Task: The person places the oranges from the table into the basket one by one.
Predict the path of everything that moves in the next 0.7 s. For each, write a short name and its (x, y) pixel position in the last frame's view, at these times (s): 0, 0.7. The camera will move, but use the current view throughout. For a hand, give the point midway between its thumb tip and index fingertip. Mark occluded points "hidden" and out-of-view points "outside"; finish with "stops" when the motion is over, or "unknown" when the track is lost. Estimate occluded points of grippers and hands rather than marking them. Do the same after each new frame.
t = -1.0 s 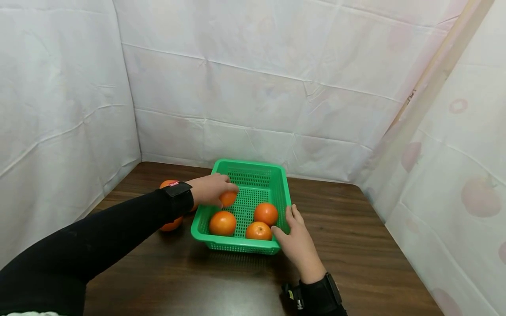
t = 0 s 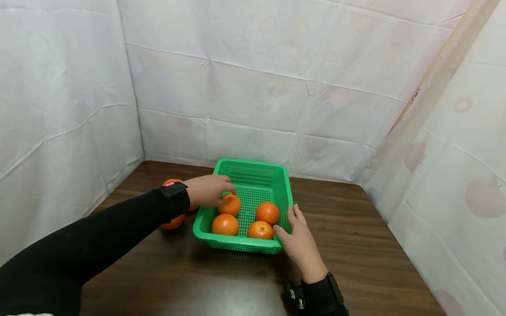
left hand: (228, 201) (195, 170)

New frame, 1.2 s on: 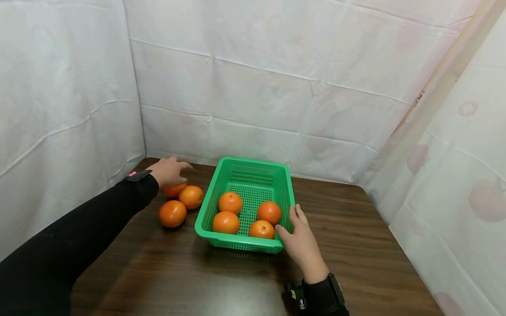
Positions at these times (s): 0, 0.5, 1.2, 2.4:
orange: (175, 187) (174, 187) (174, 188) (189, 166)
left hand: (185, 176) (178, 187) (176, 192) (194, 173)

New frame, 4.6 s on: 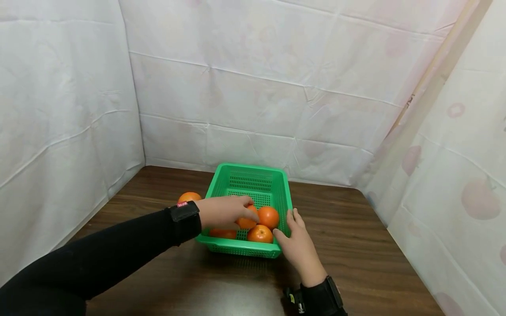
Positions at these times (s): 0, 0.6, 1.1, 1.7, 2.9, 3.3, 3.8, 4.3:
left hand: (247, 229) (249, 229) (248, 227) (248, 229) (190, 194) (184, 214) (181, 231) (180, 232)

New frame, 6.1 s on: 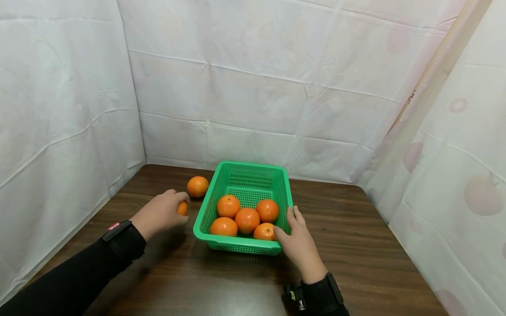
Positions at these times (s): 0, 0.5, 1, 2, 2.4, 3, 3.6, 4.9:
orange: (176, 207) (183, 197) (189, 193) (198, 192) (201, 194) (205, 199) (208, 202) (213, 205)
left hand: (182, 214) (190, 202) (197, 193) (208, 193) (210, 195) (213, 200) (217, 203) (224, 206)

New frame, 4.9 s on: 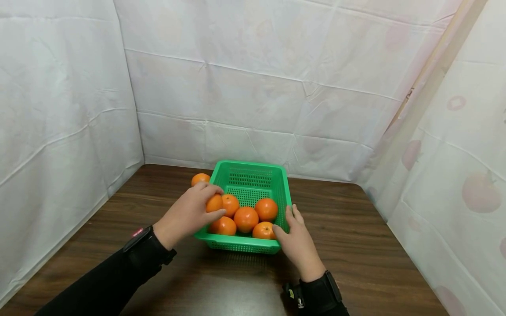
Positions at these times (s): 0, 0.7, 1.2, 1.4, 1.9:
orange: (212, 205) (213, 195) (214, 186) (215, 183) (221, 181)
left hand: (223, 206) (223, 200) (222, 190) (223, 186) (229, 180)

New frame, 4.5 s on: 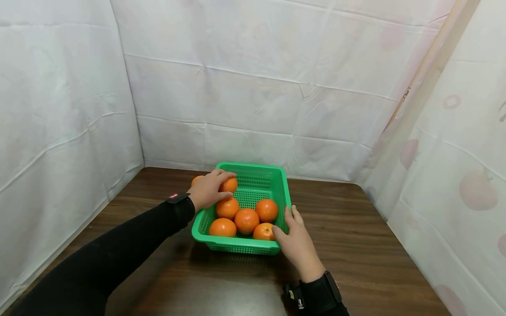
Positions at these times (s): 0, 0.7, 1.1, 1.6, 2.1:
orange: (228, 184) (228, 186) (230, 190) (239, 188) (239, 188)

